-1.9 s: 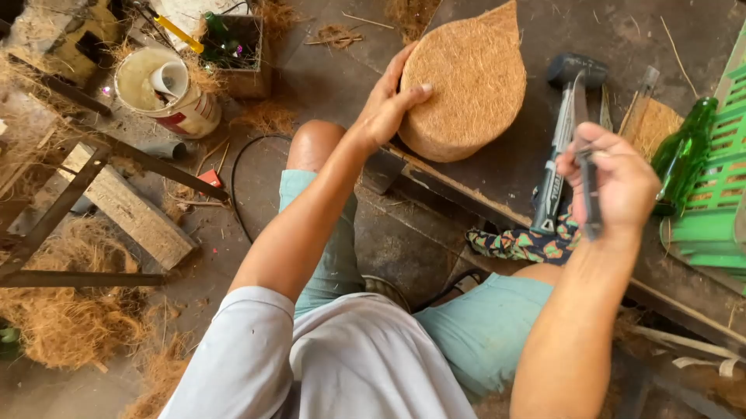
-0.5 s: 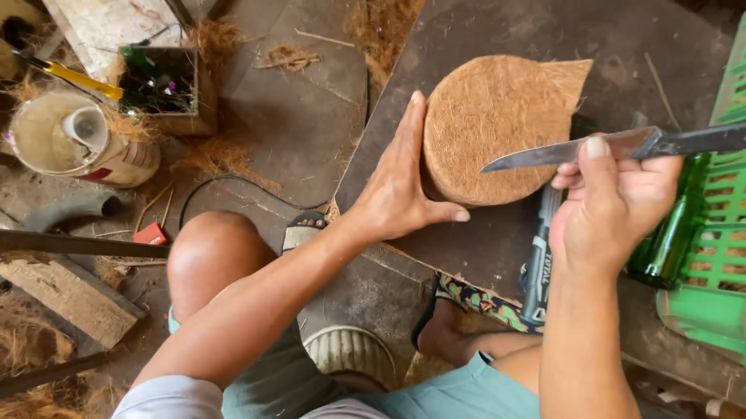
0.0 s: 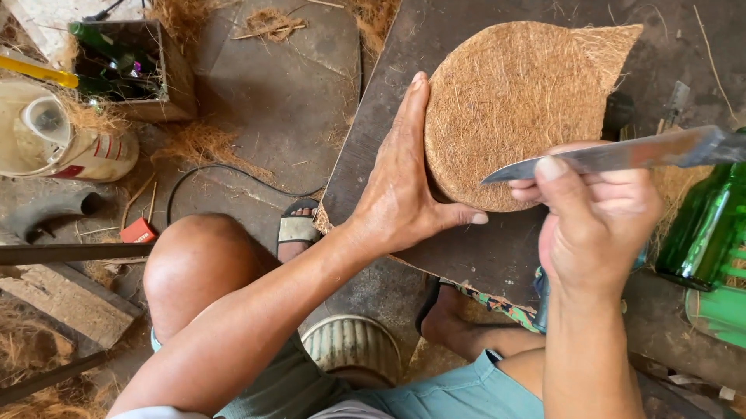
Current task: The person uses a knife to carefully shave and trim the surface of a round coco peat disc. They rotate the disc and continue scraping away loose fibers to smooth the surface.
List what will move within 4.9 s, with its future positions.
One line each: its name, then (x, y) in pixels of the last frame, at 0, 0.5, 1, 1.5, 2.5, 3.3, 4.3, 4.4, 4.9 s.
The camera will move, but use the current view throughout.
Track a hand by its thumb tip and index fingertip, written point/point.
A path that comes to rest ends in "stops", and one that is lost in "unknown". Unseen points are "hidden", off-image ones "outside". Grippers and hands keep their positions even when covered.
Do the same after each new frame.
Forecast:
round brown coco fiber disc: (516, 114) (520, 114) (522, 121) stops
black-handled knife: (659, 150) (669, 173) (704, 168) (692, 174) (671, 173) (667, 147) stops
left hand: (488, 219)/(416, 87) (497, 222)/(421, 93) (516, 237)/(426, 124) (510, 240)/(439, 145) (510, 235)/(437, 143) stops
right hand: (546, 159)/(557, 152) (606, 164)/(614, 177) (648, 149)/(644, 144) (616, 146)/(639, 115) (604, 148)/(607, 132) (588, 131)/(592, 110) (579, 142)/(591, 112) (582, 141)/(580, 131) (589, 143)/(585, 131)

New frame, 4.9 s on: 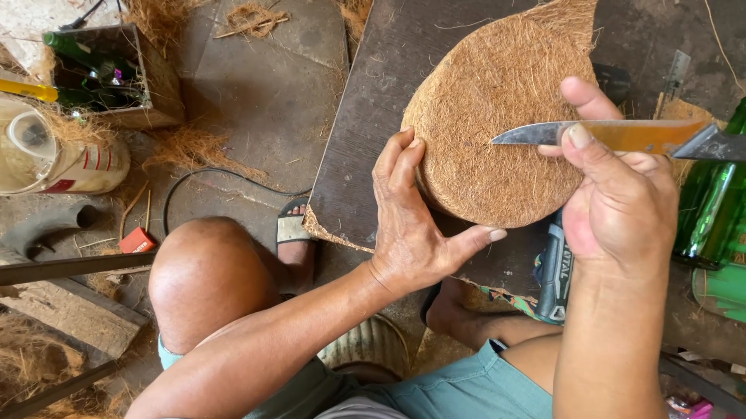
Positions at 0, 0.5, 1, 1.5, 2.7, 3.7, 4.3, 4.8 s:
round brown coco fiber disc: (499, 120) (501, 119) (498, 117) (493, 122) (505, 128) (523, 131) stops
black-handled knife: (647, 136) (651, 131) (655, 104) (649, 100) (638, 344) (666, 164) (662, 166) (665, 170)
left hand: (501, 235)/(420, 146) (487, 210)/(409, 122) (476, 180)/(414, 104) (433, 142)/(413, 81) (484, 238)/(416, 113) (526, 239)/(431, 131) stops
right hand: (572, 134)/(568, 121) (557, 121)/(574, 93) (553, 112)/(596, 79) (600, 102)/(592, 117) (608, 277)/(619, 242) (663, 146)/(644, 170) (653, 153)/(627, 168) (646, 157)/(621, 173)

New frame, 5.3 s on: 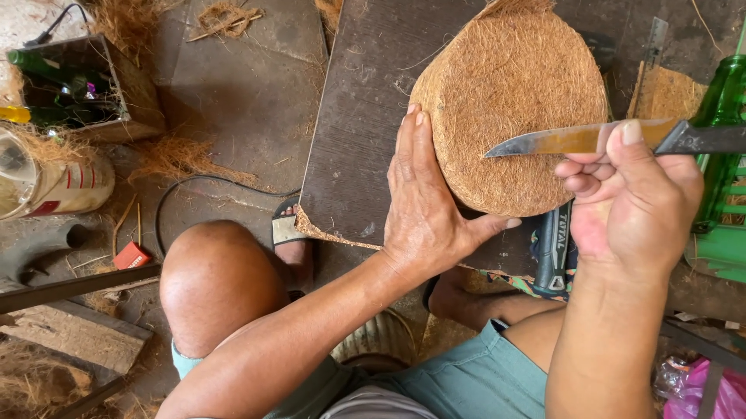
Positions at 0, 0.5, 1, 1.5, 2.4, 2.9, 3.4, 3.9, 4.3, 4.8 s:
black-handled knife: (638, 137) (648, 144) (650, 148) (652, 135) (684, 131) (695, 138) (667, 114) (702, 118) (699, 140) (703, 130)
right hand: (621, 123)/(597, 145) (627, 136)/(616, 158) (623, 146)/(605, 168) (551, 156)/(532, 168) (583, 163)/(570, 173) (606, 154)/(587, 166) (561, 156)/(544, 176) (617, 152)/(606, 156) (615, 163)/(606, 168) (616, 157)/(611, 175)

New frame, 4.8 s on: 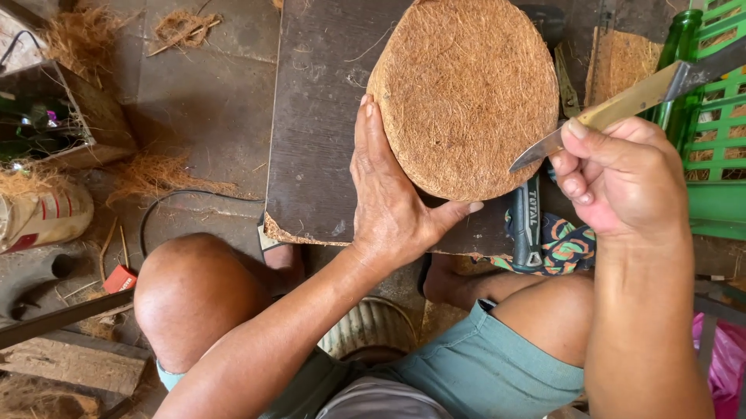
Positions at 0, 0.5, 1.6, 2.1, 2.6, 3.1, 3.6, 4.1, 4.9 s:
round brown coco fiber disc: (465, 97) (467, 95) (458, 82) (460, 82) (472, 93) (473, 91) (477, 90) (469, 89) (471, 93)
black-handled knife: (647, 92) (659, 81) (607, 27) (624, 88) (640, 94) (636, 87) (636, 88) (651, 33) outside
left hand: (481, 201)/(370, 111) (481, 201)/(370, 110) (419, 183)/(366, 36) (448, 196)/(368, 49) (477, 206)/(370, 92) (476, 206)/(371, 94) (476, 205)/(371, 90) (486, 209)/(377, 100) (484, 205)/(384, 103)
right hand: (568, 128)/(566, 147) (584, 108)/(581, 128) (516, 86)/(527, 66) (572, 98)/(560, 88) (558, 98)/(562, 111) (552, 99)/(564, 96) (558, 99)/(567, 94) (567, 41)/(577, 42) (513, 35)/(510, 54)

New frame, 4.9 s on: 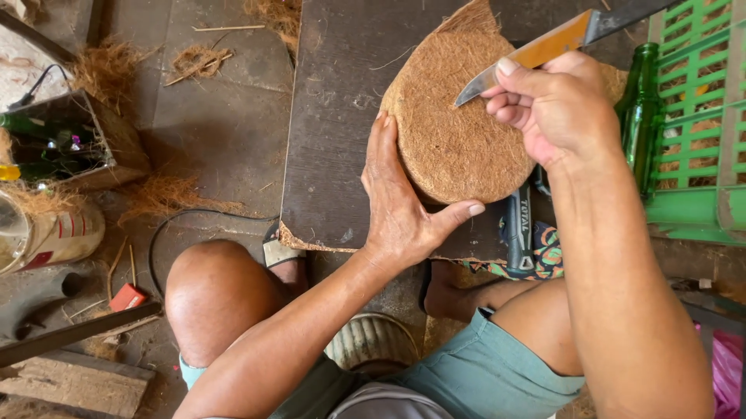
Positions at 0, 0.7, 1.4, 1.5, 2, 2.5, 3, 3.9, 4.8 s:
black-handled knife: (568, 37) (584, 31) (572, 26) (564, 29) (582, 12) (551, 22) (547, 22) (548, 56) (548, 86)
left hand: (478, 210)/(388, 122) (469, 204)/(388, 120) (443, 167)/(387, 108) (442, 167)/(387, 108) (436, 167)/(387, 109) (431, 161)/(389, 105) (411, 163)/(387, 106) (387, 135)/(390, 101) (386, 131)/(394, 101)
right hand: (497, 66)/(495, 81) (510, 56)/(511, 66) (497, 46)/(495, 63) (494, 48)/(492, 67) (519, 28)/(520, 39) (470, 49)/(469, 66) (475, 46)/(472, 63) (482, 90)/(476, 108) (475, 120)/(468, 138)

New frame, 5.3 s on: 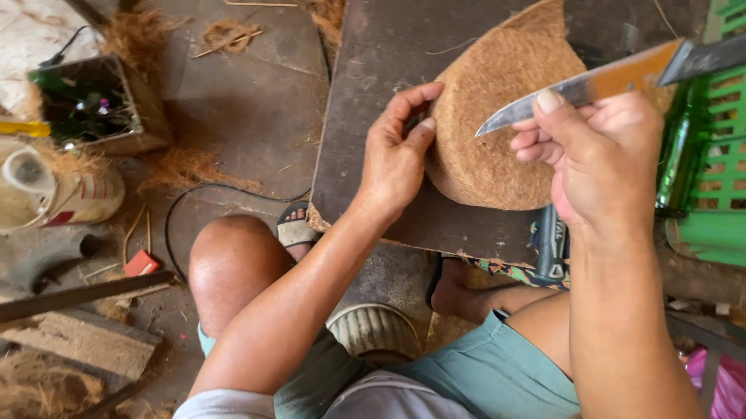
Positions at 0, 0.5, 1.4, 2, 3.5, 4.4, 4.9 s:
round brown coco fiber disc: (507, 113) (503, 116) (512, 115) (519, 124) (517, 123) (520, 127) (515, 129)
black-handled knife: (629, 74) (604, 66) (623, 127) (620, 125) (625, 124) (665, 115) (674, 148)
left hand: (428, 123)/(440, 90) (430, 120)/(442, 89) (429, 122)/(443, 88) (435, 120)/(454, 87) (437, 121)/(453, 88) (438, 120)/(442, 88) (492, 228)/(430, 109)
right hand: (536, 95)/(528, 114) (518, 96)/(510, 113) (542, 144)/(535, 154) (536, 147)/(519, 163) (542, 133)/(532, 144) (594, 125)/(597, 123) (620, 134)/(625, 137)

